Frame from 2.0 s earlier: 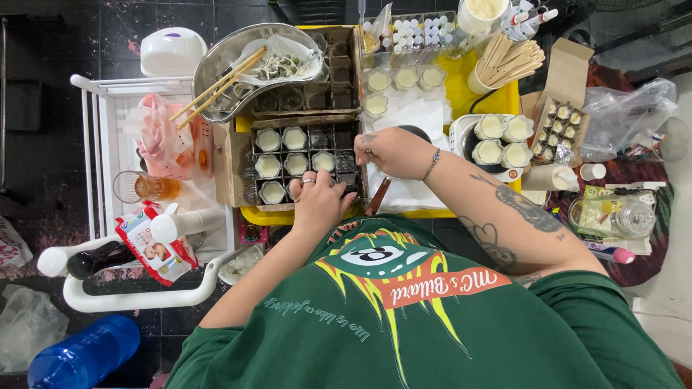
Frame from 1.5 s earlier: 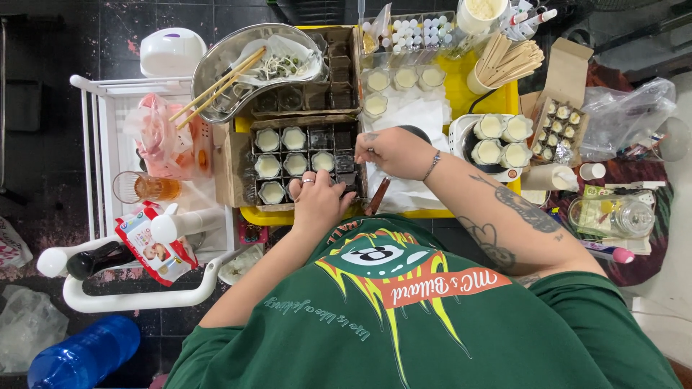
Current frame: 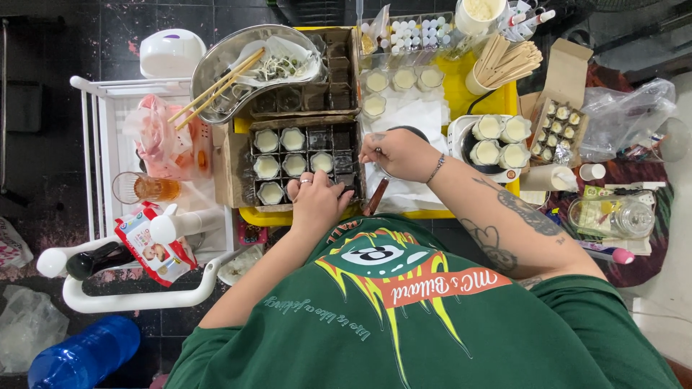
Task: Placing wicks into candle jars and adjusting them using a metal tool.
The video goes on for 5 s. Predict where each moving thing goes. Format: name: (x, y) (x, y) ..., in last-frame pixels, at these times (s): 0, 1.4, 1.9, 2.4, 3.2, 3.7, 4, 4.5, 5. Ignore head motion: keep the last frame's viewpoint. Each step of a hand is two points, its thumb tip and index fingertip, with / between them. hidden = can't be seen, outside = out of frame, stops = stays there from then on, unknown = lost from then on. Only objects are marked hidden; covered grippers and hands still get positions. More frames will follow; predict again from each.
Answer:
long thin metal spoon tool: (370, 152) (367, 151) (362, 154) (363, 151) (371, 150) (369, 151) (365, 152) (377, 146) (466, 175)
left hand: (349, 195)/(341, 190) (348, 195)/(340, 191) (349, 195)/(340, 192) (349, 195)/(339, 191) (349, 195)/(340, 190) (349, 194)/(340, 191) (349, 195)/(339, 191) (349, 194)/(340, 191) (382, 194)/(366, 196)
right hand: (371, 155)/(371, 156) (367, 152)/(365, 156) (360, 156)/(360, 157) (361, 152)/(361, 154) (374, 149)/(385, 150) (370, 151)/(379, 153) (363, 154)/(365, 155) (389, 138)/(391, 143) (486, 182)/(501, 191)

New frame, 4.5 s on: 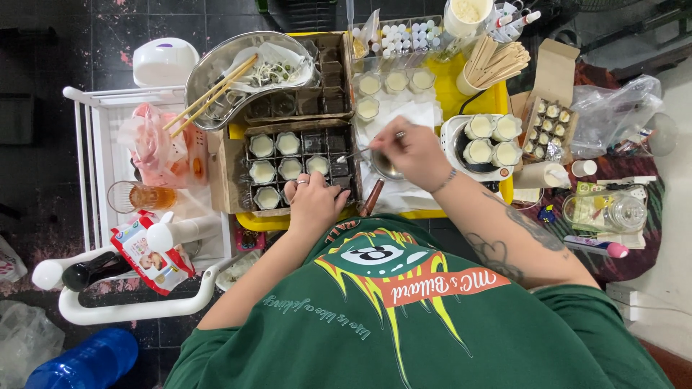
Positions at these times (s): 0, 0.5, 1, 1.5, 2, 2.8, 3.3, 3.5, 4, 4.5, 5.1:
long thin metal spoon tool: (372, 147) (461, 173) (455, 182) (462, 187) (477, 184) (468, 181) (473, 182) (497, 176) (378, 162) (358, 167) (361, 164)
left hand: (346, 195)/(337, 192) (378, 195)/(362, 197) (377, 202)/(364, 208) (376, 202)/(362, 208) (377, 203)/(363, 209) (377, 204)/(363, 208) (376, 204)/(362, 207) (378, 203)/(362, 208) (341, 196)/(336, 185) (341, 197)/(337, 182) (344, 195)/(341, 190)
right hand: (383, 139)/(386, 143) (481, 179)/(496, 188) (472, 189)/(484, 197) (479, 193)/(494, 202) (501, 191)/(519, 200) (490, 181)/(504, 189) (492, 183)/(509, 192) (516, 177)/(530, 186) (393, 160)/(395, 165) (359, 168)/(358, 166) (362, 166)/(366, 166)

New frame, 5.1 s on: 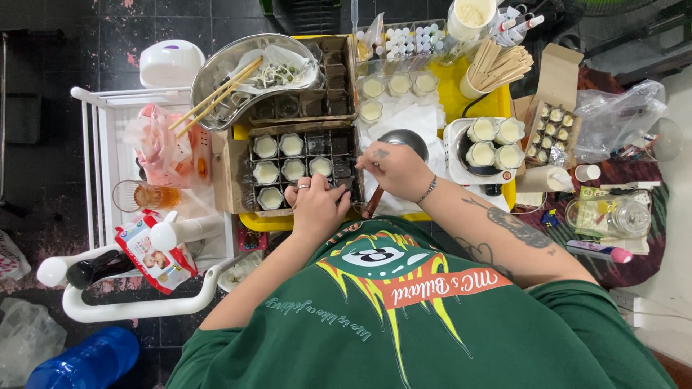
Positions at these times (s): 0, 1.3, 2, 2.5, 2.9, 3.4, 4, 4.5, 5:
right hand: (366, 167)/(369, 167) (372, 164)/(375, 165) (366, 172)/(372, 173) (361, 174)/(366, 176) (363, 169)/(365, 172) (368, 172)/(378, 174) (369, 166)/(377, 168) (375, 159)/(377, 161) (369, 151)/(375, 154)

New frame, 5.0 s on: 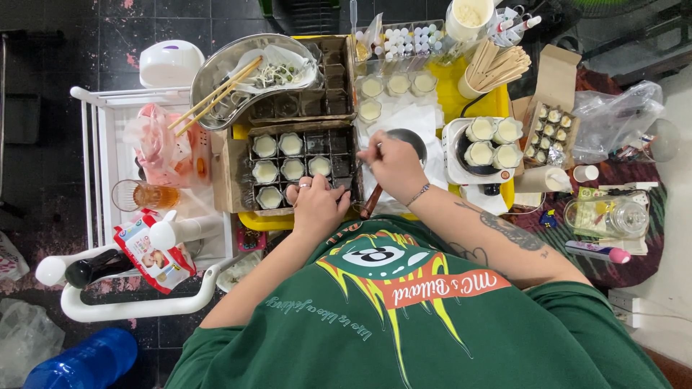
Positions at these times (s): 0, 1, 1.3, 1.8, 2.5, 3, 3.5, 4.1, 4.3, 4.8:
long thin metal spoon tool: (364, 153) (350, 155) (371, 149) (459, 166) (453, 207) (460, 195) (461, 201) (463, 191) (457, 198) (465, 204)
left hand: (347, 197)/(343, 192) (347, 197)/(341, 194) (347, 196)/(341, 195) (354, 190)/(346, 186) (376, 205)/(355, 213) stops
right hand: (368, 151)/(374, 153) (353, 156)/(355, 156) (365, 142)/(376, 142) (481, 167)/(496, 171) (466, 217)/(477, 230) (482, 202)/(493, 211) (485, 202)/(494, 212) (489, 198)/(499, 205) (480, 204)/(489, 211) (487, 212)/(502, 221)

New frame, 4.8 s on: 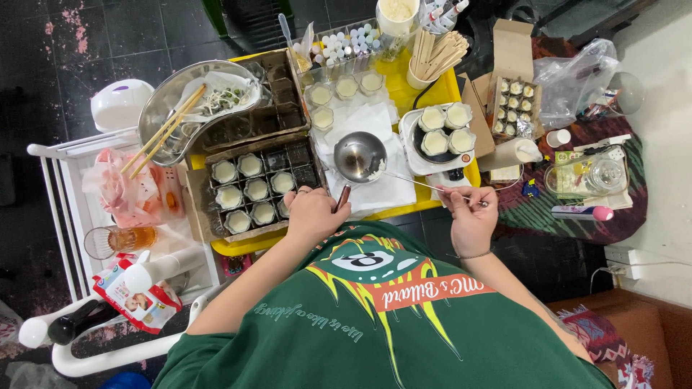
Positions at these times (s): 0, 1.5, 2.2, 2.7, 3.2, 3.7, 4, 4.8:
long thin metal spoon tool: (434, 188) (288, 154) (292, 157) (292, 152) (289, 147) (295, 146) (296, 153) (296, 131)
left hand: (348, 206)/(331, 216) (302, 185)/(279, 168) (299, 183)/(284, 171) stops
right hand: (456, 192)/(471, 199) (297, 152)/(288, 154) (303, 158)/(294, 159) (300, 150)/(291, 148) (294, 150)/(288, 148) (299, 145)/(294, 144) (304, 154)/(296, 153) (295, 129)/(296, 130)

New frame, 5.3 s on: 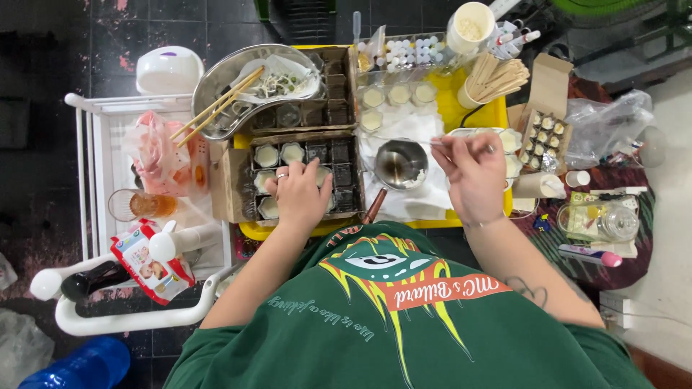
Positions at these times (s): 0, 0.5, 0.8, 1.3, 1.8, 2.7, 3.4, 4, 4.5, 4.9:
long thin metal spoon tool: (443, 145) (455, 202) (448, 207) (465, 207) (461, 204) (359, 146) (326, 158) (332, 157) (334, 162) (334, 164)
left hand: (329, 178)/(318, 162) (386, 214)/(363, 210) (377, 211)/(361, 213) (379, 212)/(364, 213) (380, 211)/(366, 213) (334, 188)/(316, 164) (328, 183)/(317, 169) (325, 181)/(318, 170) (324, 181)/(319, 170) (320, 179)/(313, 170)
right hand: (458, 144)/(472, 146) (478, 214)/(491, 222) (469, 217)/(482, 226) (489, 217)/(503, 225) (488, 210)/(498, 216) (366, 142)/(368, 143) (329, 159)/(326, 155) (334, 161)/(334, 158) stops

